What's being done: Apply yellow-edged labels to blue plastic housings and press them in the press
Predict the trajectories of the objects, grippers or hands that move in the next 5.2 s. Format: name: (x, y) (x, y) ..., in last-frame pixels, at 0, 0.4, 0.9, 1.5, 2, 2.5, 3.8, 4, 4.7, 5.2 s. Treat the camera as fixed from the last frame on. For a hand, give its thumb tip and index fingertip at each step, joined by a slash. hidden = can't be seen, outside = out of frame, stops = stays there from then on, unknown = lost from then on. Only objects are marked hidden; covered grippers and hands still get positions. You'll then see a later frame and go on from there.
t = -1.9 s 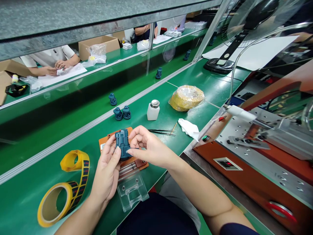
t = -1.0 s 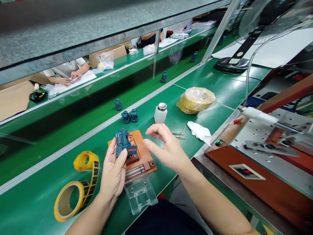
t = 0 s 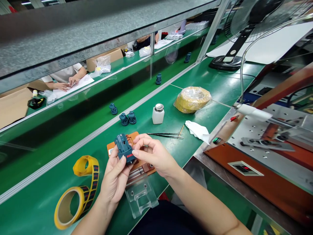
blue plastic housing: (125, 149) (124, 149) (124, 149) (125, 148) (131, 150) (131, 152) (136, 152) (135, 153) (138, 147) (134, 153)
left hand: (126, 154)/(123, 140) (125, 154)/(123, 140) (124, 154)/(122, 141) (125, 152)/(125, 143) (126, 149)/(132, 150) (126, 148)/(132, 148) (142, 162)/(132, 144) (142, 162)/(134, 145) (137, 159)/(136, 148) (140, 159)/(135, 148)
right hand: (132, 152)/(136, 153) (131, 152)/(136, 153) (130, 151)/(135, 152) (129, 152)/(135, 143) (134, 148)/(133, 134) (134, 147)/(133, 135) (130, 163)/(133, 135) (135, 162)/(135, 137) (130, 153)/(136, 138) (137, 158)/(136, 136)

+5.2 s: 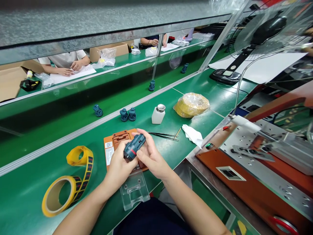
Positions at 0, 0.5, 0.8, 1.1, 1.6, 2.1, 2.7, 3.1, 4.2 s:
blue plastic housing: (134, 147) (137, 148) (135, 148) (135, 148) (138, 151) (146, 161) (172, 176) (187, 175) outside
left hand: (139, 154)/(135, 143) (134, 155)/(136, 143) (138, 153)/(137, 144) (140, 152)/(137, 142) (137, 156)/(140, 145) (144, 166)/(149, 154) (171, 186)/(179, 168) (184, 183)/(192, 168) outside
right hand: (138, 152)/(138, 131) (132, 152)/(139, 136) (138, 141)/(136, 135) (139, 145)/(138, 133) (134, 154)/(140, 142) (142, 167)/(149, 150) (175, 186)/(180, 166) (188, 182)/(194, 165) unknown

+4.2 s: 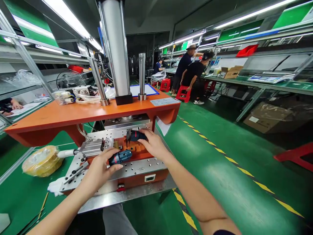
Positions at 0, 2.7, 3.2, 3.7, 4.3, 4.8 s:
black tweezers: (30, 224) (30, 224) (30, 224) (30, 224) outside outside

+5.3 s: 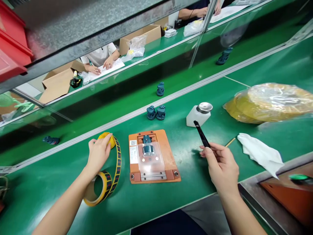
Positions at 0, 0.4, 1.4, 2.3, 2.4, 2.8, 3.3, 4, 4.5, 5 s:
yellow label roll: (99, 185) (99, 185) (97, 192) (95, 184) stops
black tweezers: (202, 136) (220, 134) (134, 133) (163, 126) (164, 128) (165, 127) (165, 126) (165, 127) (164, 127) (162, 127)
left hand: (110, 142)/(112, 135) (119, 136)/(116, 134) (114, 153)/(114, 152) (132, 169)/(133, 160) (154, 190)/(155, 172) (154, 186)/(157, 171) (153, 184)/(157, 171) (153, 183)/(157, 171) (155, 178)/(153, 161) (156, 179)/(153, 155)
right hand: (206, 148)/(206, 143) (210, 142)/(205, 135) (123, 140)/(127, 138) (152, 135)/(156, 135) (153, 136)/(157, 136) (153, 136)/(156, 136) (153, 136)/(156, 136) (153, 137)/(156, 136) stops

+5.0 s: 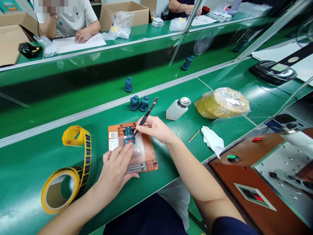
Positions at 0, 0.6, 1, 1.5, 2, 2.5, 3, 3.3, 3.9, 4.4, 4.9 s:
blue plastic housing: (129, 136) (129, 136) (129, 136) (129, 136) (129, 137) (150, 141) (160, 143) (155, 145) (142, 149) (146, 143) (162, 140)
black tweezers: (145, 118) (164, 133) (174, 138) stops
clear hinged jig cover: (135, 150) (138, 181) (140, 188) (141, 188) (137, 194) stops
left hand: (136, 170)/(135, 147) (131, 179)/(132, 192) (134, 194)/(142, 186) (131, 191)/(142, 184) (124, 179)/(131, 174) (149, 132)/(149, 119) (161, 135)/(163, 122) (164, 132)/(160, 123) (148, 130)/(143, 139) (151, 124)/(143, 131) (160, 130)/(154, 117)
right hand: (135, 128)/(137, 127) (170, 139)/(167, 133) (142, 150)/(132, 145) (136, 147)/(128, 144) (126, 151)/(134, 139) (156, 163)/(154, 144) (172, 148)/(163, 151) (173, 143)/(157, 150) (153, 153)/(143, 154) (151, 164)/(146, 141) (161, 156)/(172, 135)

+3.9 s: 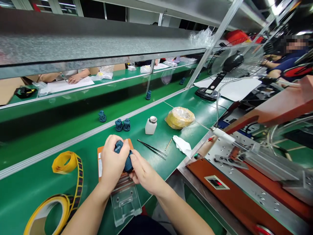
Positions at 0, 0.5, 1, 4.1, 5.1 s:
blue plastic housing: (125, 157) (127, 151) (138, 147) hidden hidden
left hand: (126, 140)/(123, 147) (127, 135)/(123, 142) (131, 137)/(130, 131) outside outside
right hand: (130, 154)/(126, 161) (129, 162)/(127, 149) (138, 159)/(141, 141) unknown

